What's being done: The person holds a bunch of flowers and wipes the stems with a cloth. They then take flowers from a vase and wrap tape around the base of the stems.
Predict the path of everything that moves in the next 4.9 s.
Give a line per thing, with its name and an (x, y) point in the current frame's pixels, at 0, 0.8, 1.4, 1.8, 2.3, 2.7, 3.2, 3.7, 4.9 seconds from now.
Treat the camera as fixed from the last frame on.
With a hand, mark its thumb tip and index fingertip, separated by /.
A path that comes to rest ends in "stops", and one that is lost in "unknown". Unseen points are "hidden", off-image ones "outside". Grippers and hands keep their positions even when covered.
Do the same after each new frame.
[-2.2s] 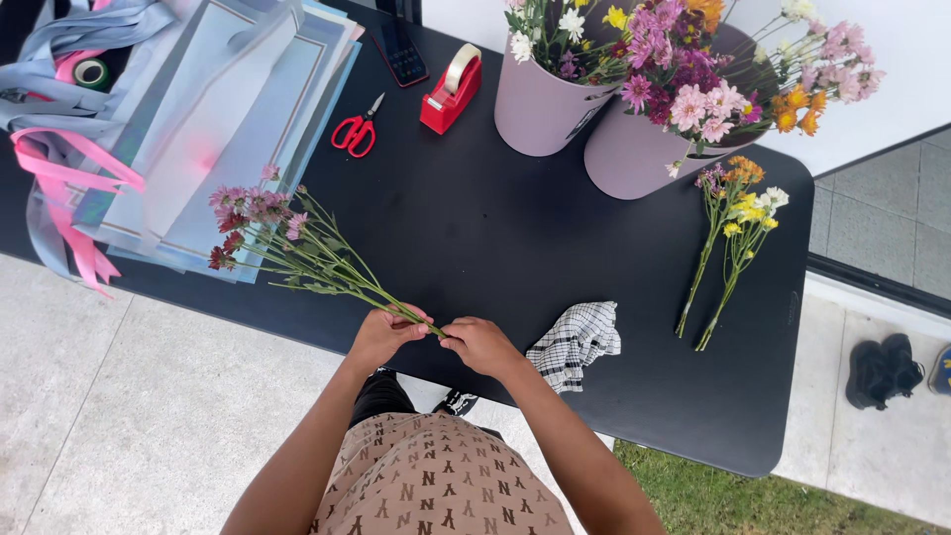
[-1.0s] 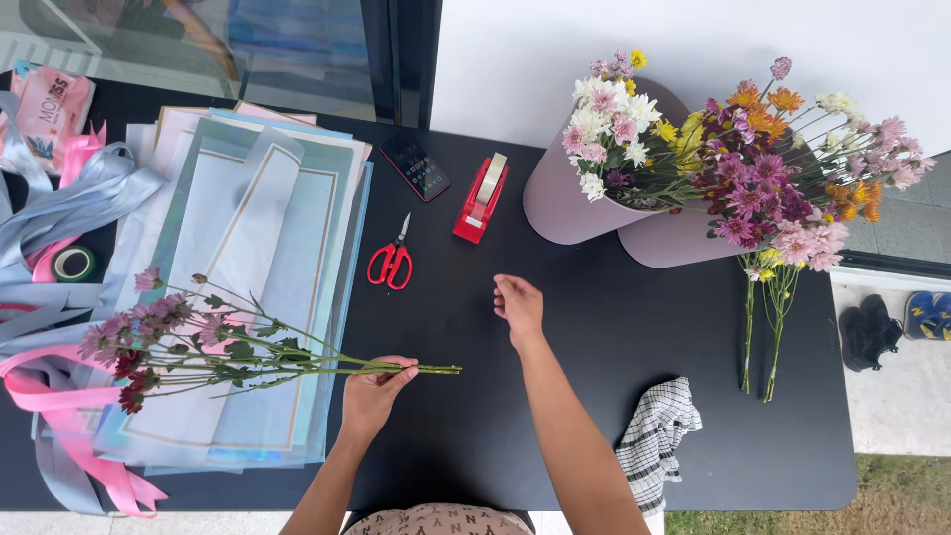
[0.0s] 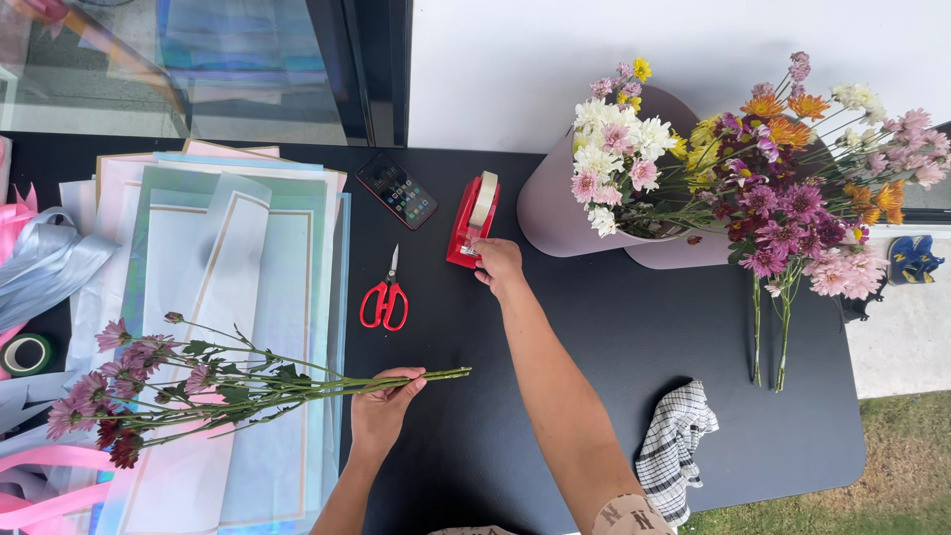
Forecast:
bunch of pink and dark red flowers: (242, 391) (258, 384) (262, 379) (261, 376) (258, 371) (260, 374) (258, 374) (260, 364) (422, 447)
strip of clear tape: hidden hidden hidden (460, 264) (457, 272) (456, 276) (448, 274) (473, 358) hidden
left hand: (422, 381)/(421, 376) (428, 381)/(428, 374) (428, 379)/(428, 372) (425, 376)/(426, 371) (422, 373)/(422, 369) (423, 375)/(422, 371) (423, 376)/(422, 372) (438, 386)/(432, 383) (577, 511)/(569, 495)
right hand: (473, 240)/(475, 243) (477, 236)/(481, 239) (469, 248)/(471, 242) (457, 271)/(467, 266) (457, 287)/(461, 281) (463, 269)/(460, 280) (451, 270)/(453, 279) (479, 358)/(488, 361) (595, 519)/(617, 514)

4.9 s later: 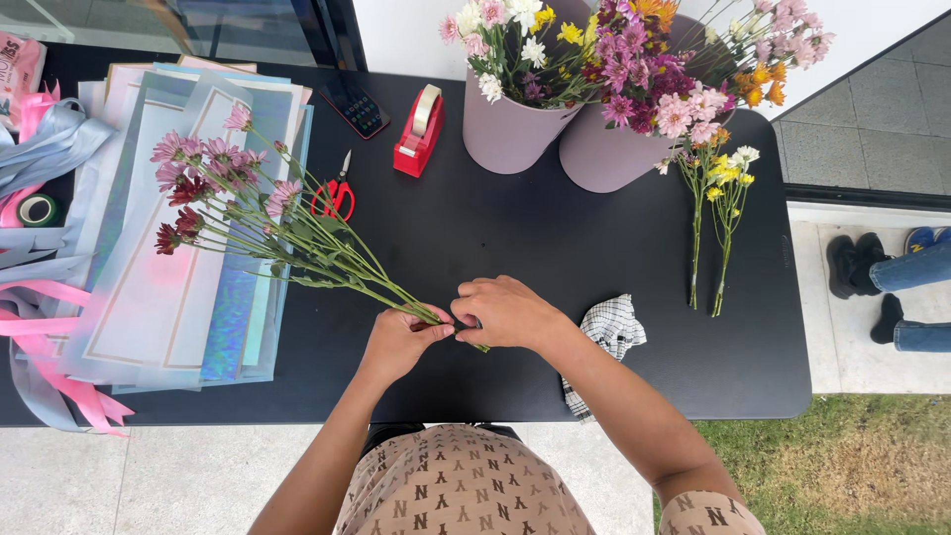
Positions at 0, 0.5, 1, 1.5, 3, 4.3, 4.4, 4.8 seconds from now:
bunch of pink and dark red flowers: (305, 241) (351, 242) (378, 244) (377, 248) (303, 248) (282, 275) (282, 275) (284, 292)
strip of clear tape: hidden (499, 345) (495, 388) hidden (510, 352) (512, 321) (512, 322) (507, 330)
left hand: (450, 332)/(448, 322) (474, 370)/(472, 359) (492, 406)/(490, 386) (493, 431)/(494, 409) (508, 347)/(498, 339) (505, 312)/(494, 313) (504, 313)/(494, 315) (498, 334)/(492, 335)
right hand: (463, 335)/(480, 328) (478, 379)/(503, 354) (496, 421)/(495, 394) (496, 419)/(486, 414) (515, 371)/(503, 339) (514, 332)/(511, 346) (520, 330)/(516, 342) (521, 326)/(514, 334)

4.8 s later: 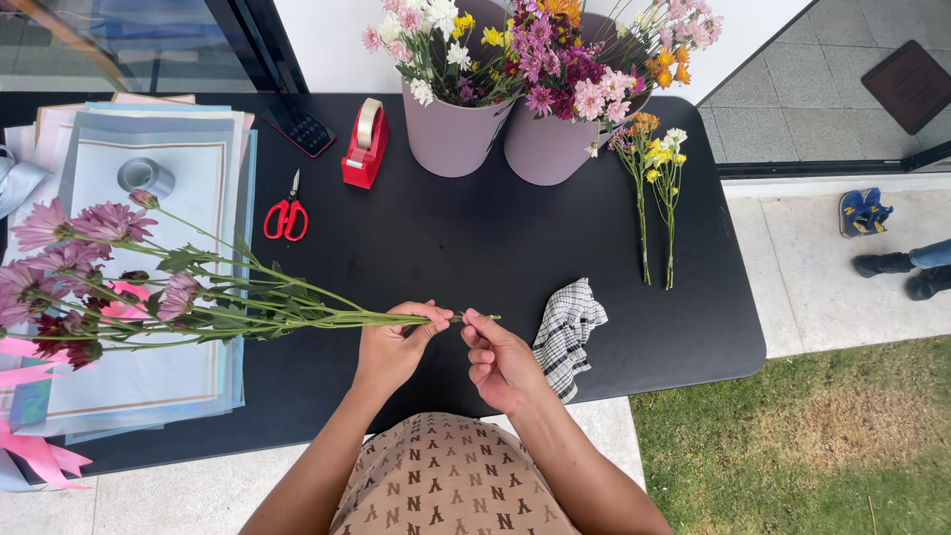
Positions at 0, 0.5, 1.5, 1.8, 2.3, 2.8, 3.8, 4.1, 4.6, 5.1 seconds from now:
bunch of pink and dark red flowers: (226, 302) (227, 300) (237, 280) (247, 276) (259, 251) (236, 267) (243, 272) (261, 261) (331, 238) (487, 283)
strip of clear tape: (458, 317) (449, 327) (453, 351) (462, 361) (462, 352) (452, 328) hidden hidden hidden hidden
left hand: (448, 320)/(442, 322) (437, 332)/(431, 333) (444, 350)/(436, 348) (452, 359)/(442, 353) (452, 349)/(442, 342) (441, 327)/(434, 323) (440, 338)/(435, 332) (441, 340)/(438, 335) (446, 350)/(447, 320) (390, 364)/(396, 349)
right hand: (471, 311)/(464, 320) (490, 310)/(480, 301) (442, 334)/(447, 342) (444, 350)/(443, 366) (452, 341)/(441, 357) (442, 353)/(452, 309) (446, 342)/(442, 325) (443, 344)/(439, 333) (439, 348)/(443, 346) (506, 390)/(508, 395)

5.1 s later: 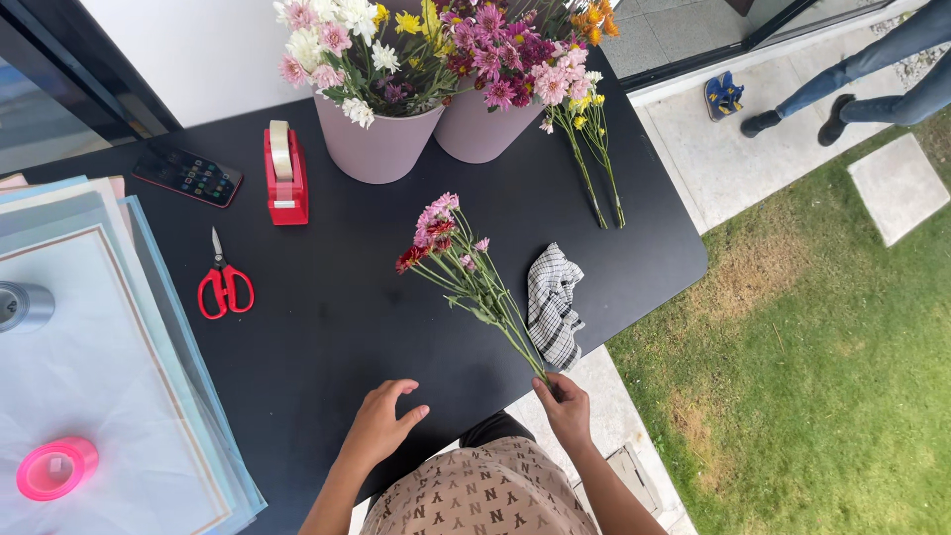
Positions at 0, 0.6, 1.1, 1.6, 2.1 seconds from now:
bunch of pink and dark red flowers: (475, 285) (449, 286) (564, 209) (561, 155) (567, 155)
left hand: (424, 407)/(418, 387) (490, 372)/(480, 358) (567, 325)/(555, 318) (566, 308)/(553, 302) (559, 298)/(548, 293)
right hand: (533, 382)/(534, 384) (540, 365)/(537, 363) (607, 296)/(600, 297) (591, 248)/(583, 246) (598, 247)/(591, 245)

